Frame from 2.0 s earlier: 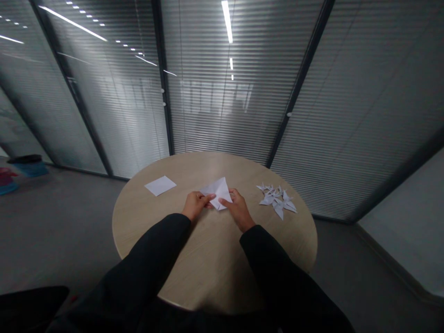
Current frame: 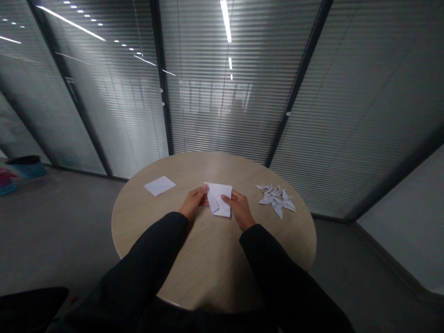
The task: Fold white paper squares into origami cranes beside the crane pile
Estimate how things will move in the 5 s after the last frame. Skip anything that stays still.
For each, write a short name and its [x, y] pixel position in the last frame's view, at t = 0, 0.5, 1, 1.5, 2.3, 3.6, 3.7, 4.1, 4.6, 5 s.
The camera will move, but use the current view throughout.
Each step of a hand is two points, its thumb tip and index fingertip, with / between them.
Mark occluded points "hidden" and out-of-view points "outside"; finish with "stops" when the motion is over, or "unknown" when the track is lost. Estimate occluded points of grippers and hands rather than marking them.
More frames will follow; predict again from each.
partly folded white paper square: [219, 199] [216, 204] [214, 204] [210, 204] [210, 202] [213, 209] stops
left hand: [210, 185]/[211, 194] [213, 191]/[212, 196] [210, 189]/[209, 194] [205, 184]/[207, 192] [211, 189]/[209, 189] [217, 193]/[214, 193] [214, 190]/[212, 192] [210, 188]/[210, 191] [210, 186]/[211, 191] [214, 191]/[213, 195]
right hand: [221, 196]/[220, 192] [221, 195]/[221, 188] [222, 195]/[218, 191] [219, 201]/[209, 195] [220, 198]/[216, 190] [210, 206]/[210, 208] stops

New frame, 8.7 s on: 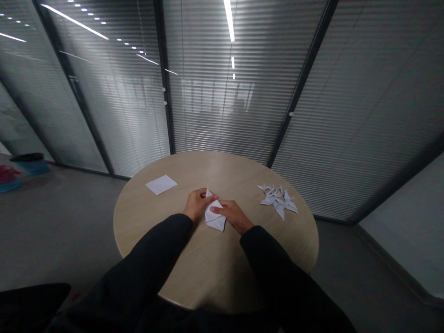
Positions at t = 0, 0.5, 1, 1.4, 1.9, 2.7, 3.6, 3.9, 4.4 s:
partly folded white paper square: [215, 212] [209, 202] [217, 204] [218, 208] [217, 205] [210, 196] [211, 191] [212, 190] [214, 188]
left hand: [219, 196]/[214, 198] [208, 188]/[204, 190] [204, 185]/[202, 178] [220, 208]/[221, 191] [215, 199]/[211, 203] [210, 194]/[207, 193] [210, 195]/[211, 192] [209, 191]/[212, 190] [217, 194]/[217, 187]
right hand: [210, 209]/[210, 210] [212, 207]/[213, 197] [222, 198]/[219, 200] [223, 200]/[218, 203] [221, 198]/[222, 192] [212, 209]/[210, 208] [208, 210]/[206, 209] [210, 205]/[209, 207] [220, 197]/[221, 200]

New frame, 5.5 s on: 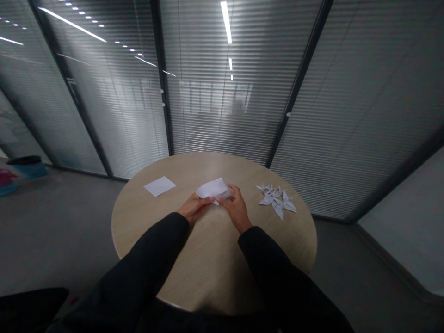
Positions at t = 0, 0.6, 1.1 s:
right hand: [217, 197]/[226, 186] [218, 198]/[219, 196] [216, 200]/[218, 195]

